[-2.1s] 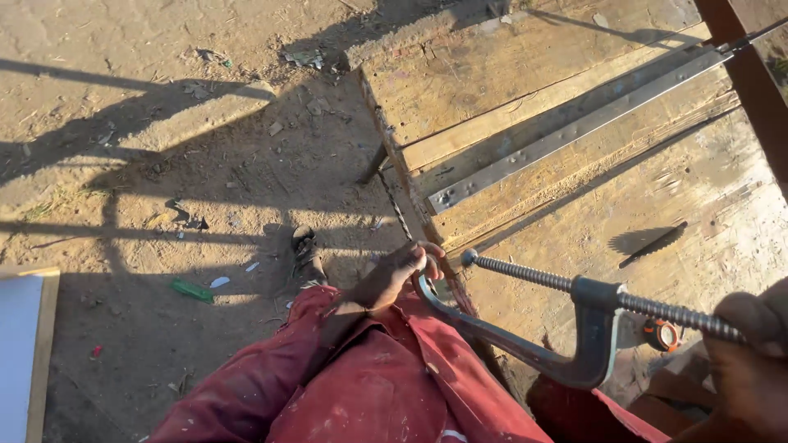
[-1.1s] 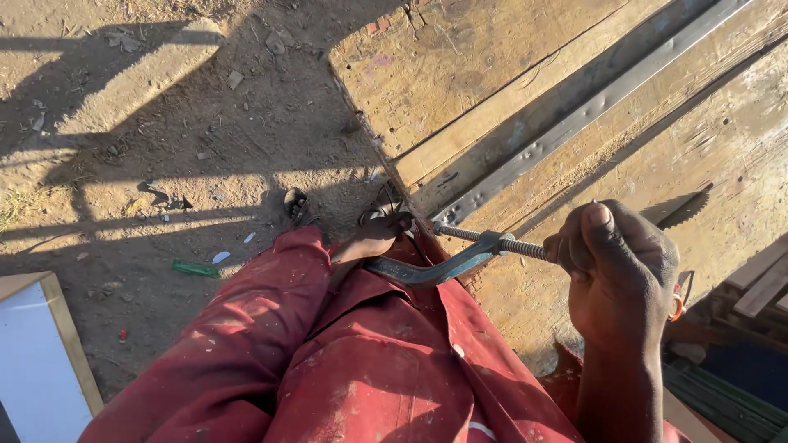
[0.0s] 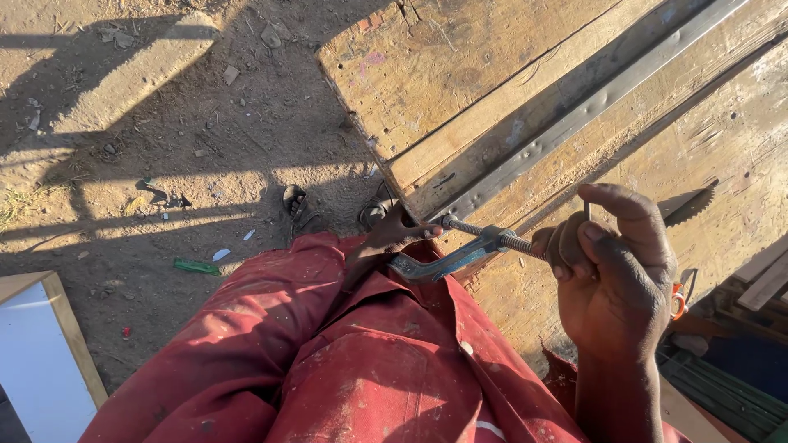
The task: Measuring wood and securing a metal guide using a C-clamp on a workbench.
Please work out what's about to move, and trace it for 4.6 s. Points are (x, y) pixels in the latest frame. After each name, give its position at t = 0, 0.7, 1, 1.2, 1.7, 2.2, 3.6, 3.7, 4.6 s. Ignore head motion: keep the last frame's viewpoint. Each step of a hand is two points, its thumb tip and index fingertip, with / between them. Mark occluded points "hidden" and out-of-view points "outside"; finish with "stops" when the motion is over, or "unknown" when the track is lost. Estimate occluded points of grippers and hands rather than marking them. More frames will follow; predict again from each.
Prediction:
blue metal C-clamp: (474, 251) (486, 249) (487, 254) stops
left hand: (441, 229)/(440, 212) (441, 231)/(445, 205) (441, 232)/(445, 203) stops
right hand: (586, 232)/(585, 195) (581, 282)/(589, 195) (589, 303)/(598, 225) (582, 288)/(592, 260) (586, 281)/(574, 263) (590, 292)/(590, 263) (601, 277)/(587, 267) (604, 282)/(593, 271) (595, 300)/(594, 252)

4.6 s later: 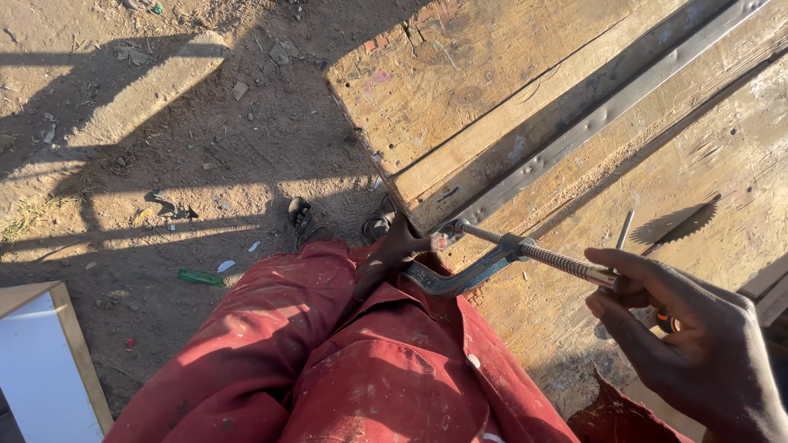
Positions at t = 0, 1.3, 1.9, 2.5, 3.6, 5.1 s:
blue metal C-clamp: (492, 261) (486, 264) (483, 261) (482, 262) (478, 265) (446, 277)
left hand: (445, 242)/(447, 207) (444, 242)/(440, 198) (445, 242)/(443, 203) (446, 241)/(444, 199) (447, 239)/(438, 202) (447, 239)/(428, 201)
right hand: (594, 306)/(592, 258) (563, 283)/(560, 258) (564, 318)/(550, 263) (546, 304)/(563, 275) (514, 319)/(497, 320) (461, 278)/(482, 291)

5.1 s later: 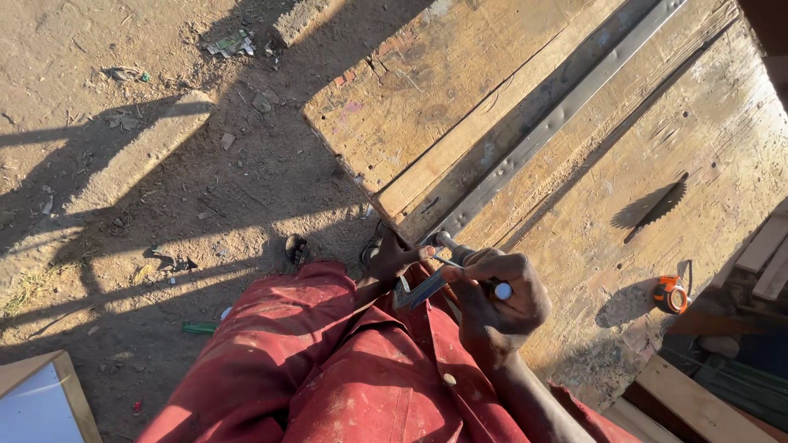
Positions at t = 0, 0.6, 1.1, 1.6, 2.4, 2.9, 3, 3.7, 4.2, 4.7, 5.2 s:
blue metal C-clamp: (437, 279) (419, 294) (454, 275) (454, 279) (454, 282) (457, 282) (459, 282) (457, 282) (458, 283) (437, 298) (455, 281)
left hand: (437, 248)/(414, 215) (436, 235)/(418, 206) (432, 246)/(413, 216) (433, 249)/(419, 223) (432, 252)/(416, 231) (433, 252)/(413, 223) (434, 251)/(419, 231) (437, 253)/(428, 228) (437, 250)/(421, 222) (438, 250)/(427, 224) (436, 249)/(420, 226)
right hand: (442, 268)/(462, 277) (444, 266)/(427, 257) (545, 245)/(560, 232) (542, 289)/(487, 290) (481, 318)/(511, 311) (487, 311)/(512, 297) (509, 319)/(573, 273) (502, 283)/(504, 272) (485, 289)/(484, 294) (465, 309)/(463, 318) (498, 224)/(505, 277)

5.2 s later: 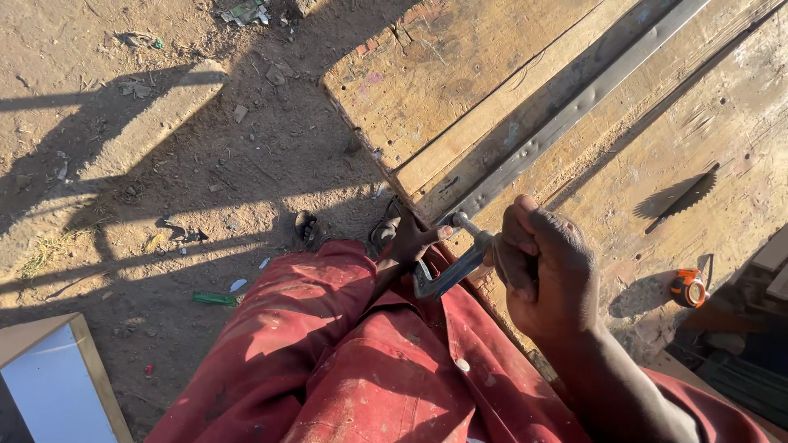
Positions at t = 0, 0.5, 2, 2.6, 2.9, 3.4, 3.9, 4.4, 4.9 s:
blue metal C-clamp: (469, 260) (475, 261) (472, 266) (471, 263) (473, 263) (461, 276) (469, 273) (463, 272) (445, 274)
left hand: (448, 227)/(433, 204) (449, 229)/(431, 198) (446, 231)/(428, 198) (445, 232)/(427, 196) (446, 232)/(425, 198) (446, 231)/(435, 207) (455, 228)/(426, 198) (455, 227)/(425, 199) (449, 223)/(417, 194)
right hand: (524, 198)/(528, 253) (549, 223)/(538, 210) (500, 295)/(543, 297) (490, 279)/(528, 302) (493, 281)/(521, 308) (479, 317)/(507, 320) (489, 296)/(493, 308) (479, 263)/(486, 267) (467, 239)/(479, 242)

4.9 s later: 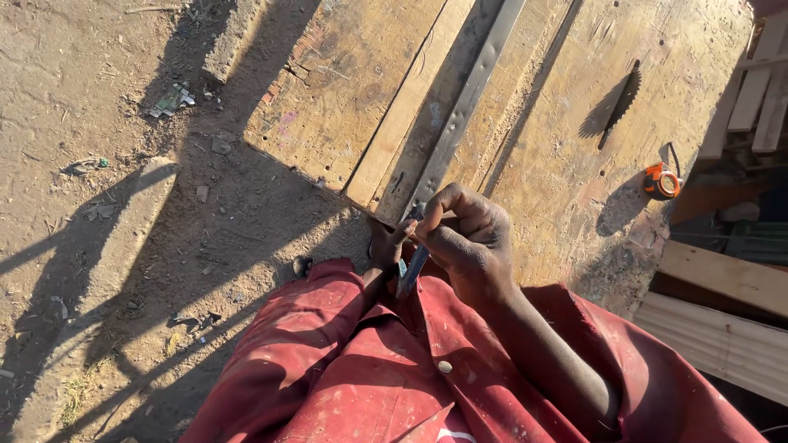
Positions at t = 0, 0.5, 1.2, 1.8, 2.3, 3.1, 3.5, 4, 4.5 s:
blue metal C-clamp: (415, 265) (413, 274) (393, 249) (421, 265) stops
orange and black tape measure: (661, 182) (661, 182) (661, 182) (661, 182) (671, 180) (699, 180) (710, 173) (709, 163) (707, 164)
left hand: (420, 214)/(383, 200) (414, 222)/(379, 205) (451, 228)/(429, 206) (352, 240)/(343, 247) (534, 259)/(516, 250) (603, 104)/(596, 103) (501, 65)/(509, 63) (516, 51)/(525, 52) (517, 55)/(525, 52)
right hand: (410, 227)/(422, 226) (418, 224)/(420, 209) (601, 238)/(581, 228) (656, 213)/(663, 201) (669, 185)/(675, 165) (690, 188)/(683, 172) (696, 169)/(688, 170) (692, 164)/(688, 159) (687, 164)/(685, 161)

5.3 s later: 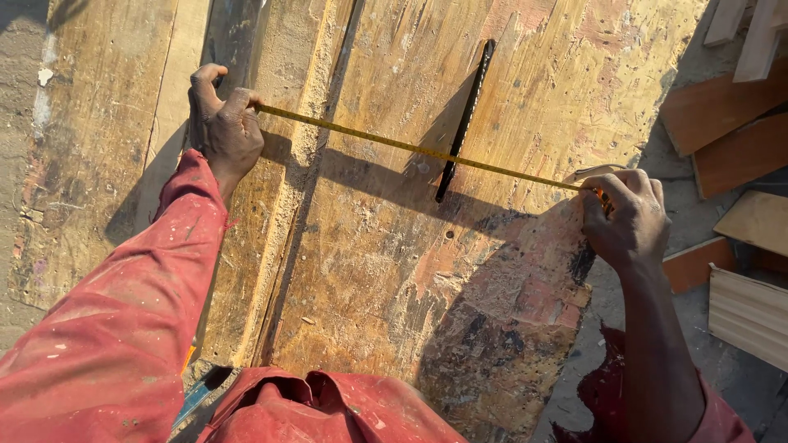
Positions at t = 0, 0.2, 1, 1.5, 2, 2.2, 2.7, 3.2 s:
orange and black tape measure: (602, 199) (647, 161) (650, 79) (683, 134) (365, 355) (320, 441) hidden (26, 302)
left hand: (242, 115)/(256, 102) (246, 43)/(260, 34) outside (265, 56)/(281, 54) (346, 347)/(354, 332) (298, 383)/(326, 359) outside (70, 294)/(48, 269)
right hand: (586, 193)/(584, 185) (625, 155)/(622, 152) (628, 85)/(620, 84) (644, 135)/(639, 134) (354, 349)/(356, 324) (301, 415)/(308, 369) outside/(302, 413) (285, 396)/(302, 362)

